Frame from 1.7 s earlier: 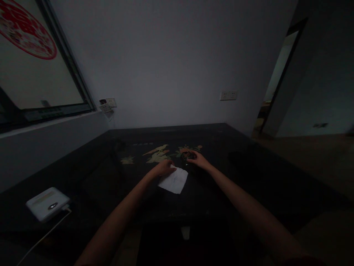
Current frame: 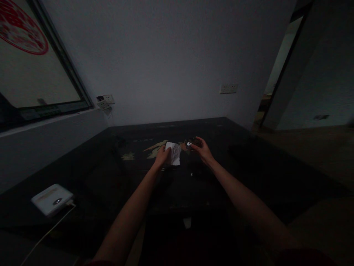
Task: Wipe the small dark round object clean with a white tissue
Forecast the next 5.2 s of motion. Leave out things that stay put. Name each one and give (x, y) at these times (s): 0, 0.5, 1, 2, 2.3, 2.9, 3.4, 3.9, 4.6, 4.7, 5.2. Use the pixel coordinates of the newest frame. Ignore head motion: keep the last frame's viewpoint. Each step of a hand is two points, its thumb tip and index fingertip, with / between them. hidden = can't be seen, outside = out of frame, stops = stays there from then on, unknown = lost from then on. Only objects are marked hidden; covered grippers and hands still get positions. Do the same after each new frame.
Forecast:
small dark round glass dish: (192, 143) (190, 147) (187, 149) (189, 150) (193, 150) stops
white tissue: (173, 154) (182, 157) (181, 156) (181, 154) (183, 152) (188, 151) (189, 152) (191, 153) (192, 157) stops
left hand: (170, 148)/(170, 148) (178, 150)/(179, 150) (181, 152)/(181, 151) (184, 152)/(182, 150) (185, 152)/(183, 149) (192, 163)/(193, 156) (186, 165)/(195, 156) stops
right hand: (192, 145)/(196, 138) (192, 144)/(192, 139) (185, 154)/(188, 140) (195, 142)/(188, 145) (200, 143)/(197, 143) stops

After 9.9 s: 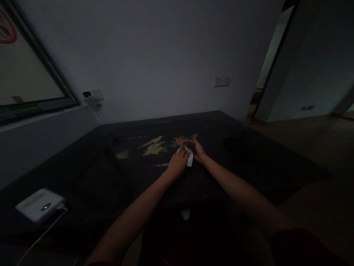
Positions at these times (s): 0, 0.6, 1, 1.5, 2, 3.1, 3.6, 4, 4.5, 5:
left hand: (186, 160)/(190, 154) (186, 162)/(192, 153) (186, 162)/(192, 152) (185, 159)/(190, 154) (187, 163)/(192, 153) (185, 163)/(191, 154) (187, 161)/(192, 153) (187, 164)/(191, 155) (185, 160)/(190, 154) (193, 156)/(194, 152)

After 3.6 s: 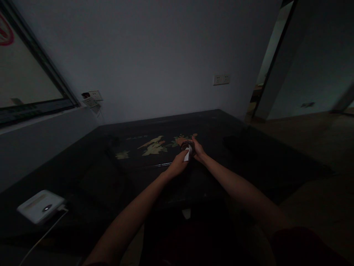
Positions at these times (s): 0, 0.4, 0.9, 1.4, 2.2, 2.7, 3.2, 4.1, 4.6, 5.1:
left hand: (187, 161)/(192, 152) (187, 163)/(191, 154) (185, 160)/(190, 153) (193, 156)/(194, 151) (185, 161)/(190, 153) (188, 163)/(193, 153) (192, 163)/(196, 152) (187, 164)/(191, 154) (190, 162)/(194, 154) (184, 163)/(190, 154)

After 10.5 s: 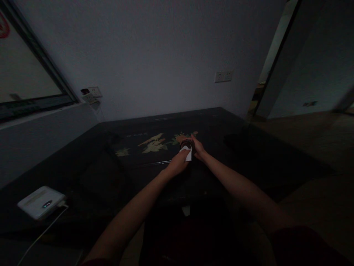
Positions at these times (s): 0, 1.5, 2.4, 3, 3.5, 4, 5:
white tissue: (188, 152) (189, 154) (189, 153) (187, 152) (183, 150) (179, 147) (186, 150)
left hand: (188, 160)/(193, 154) (189, 163)/(193, 152) (190, 162)/(194, 154) (185, 158)/(191, 153) (183, 154)/(187, 150) (185, 149)/(184, 148) (184, 155)/(190, 150)

